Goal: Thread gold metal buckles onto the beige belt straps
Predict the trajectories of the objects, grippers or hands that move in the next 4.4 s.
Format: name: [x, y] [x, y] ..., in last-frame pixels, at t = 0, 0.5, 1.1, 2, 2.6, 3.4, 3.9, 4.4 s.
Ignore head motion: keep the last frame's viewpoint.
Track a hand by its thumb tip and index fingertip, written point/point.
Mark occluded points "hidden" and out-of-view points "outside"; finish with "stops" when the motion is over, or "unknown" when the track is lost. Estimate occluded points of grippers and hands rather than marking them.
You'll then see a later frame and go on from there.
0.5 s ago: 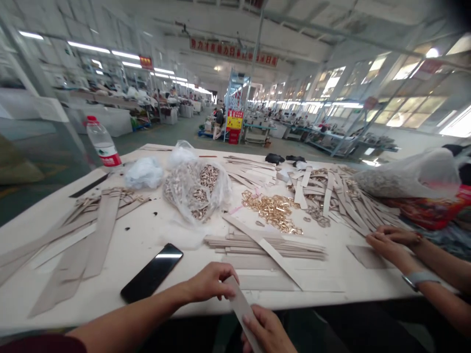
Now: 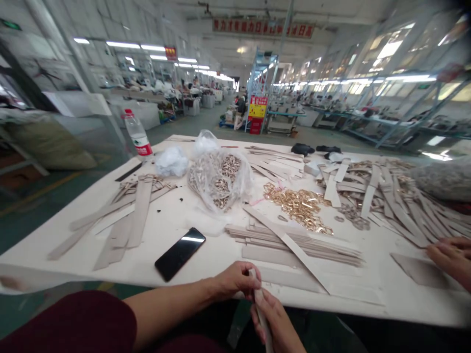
beige belt strap: [262, 312] [266, 277] [271, 282] [279, 329] [291, 332] [269, 311] [267, 315] [273, 305]
small beige keeper loop: hidden hidden [232, 215] [259, 270] [248, 286] [262, 295] [257, 293] [271, 296]
left hand: [262, 285]/[261, 280] [233, 212]/[236, 212] [233, 211]/[236, 210] [264, 261]/[267, 269] [255, 279]/[261, 271] [261, 302]/[273, 285] [258, 295]/[267, 277] [275, 302]/[285, 292]
right hand: [254, 291]/[247, 297] [261, 270]/[257, 272] [264, 263]/[257, 265] [269, 280]/[262, 275] [255, 308]/[245, 291] [264, 305]/[257, 299] [259, 316]/[258, 310] [275, 289]/[261, 285]

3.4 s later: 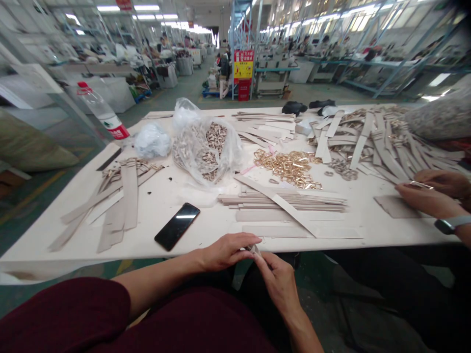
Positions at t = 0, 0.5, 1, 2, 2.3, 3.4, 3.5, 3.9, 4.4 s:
beige belt strap: [261, 261] [260, 264] [265, 256] [274, 241] [275, 242] [290, 267] [289, 268] [285, 270] [285, 277]
small beige keeper loop: [254, 250] [251, 249] [263, 249] [275, 244] [275, 242] [292, 243] [291, 245] [288, 248] [289, 251]
gold metal buckle: hidden hidden hidden hidden [270, 164] [276, 233] [277, 231] [275, 234] [280, 243]
left hand: [253, 255]/[263, 241] [249, 250]/[258, 235] [264, 253]/[275, 245] [271, 173]/[273, 171] [273, 164]/[273, 168] [276, 231]/[281, 230] [276, 229]/[280, 221] [270, 239]/[277, 229] [274, 239]/[274, 238]
right hand: [257, 257]/[251, 253] [254, 266]/[253, 262] [266, 244]/[256, 243] [279, 235]/[272, 247] [280, 234]/[271, 244] [295, 235]/[281, 237] [294, 235]/[281, 238] [290, 237]/[281, 240] [284, 246]/[281, 245]

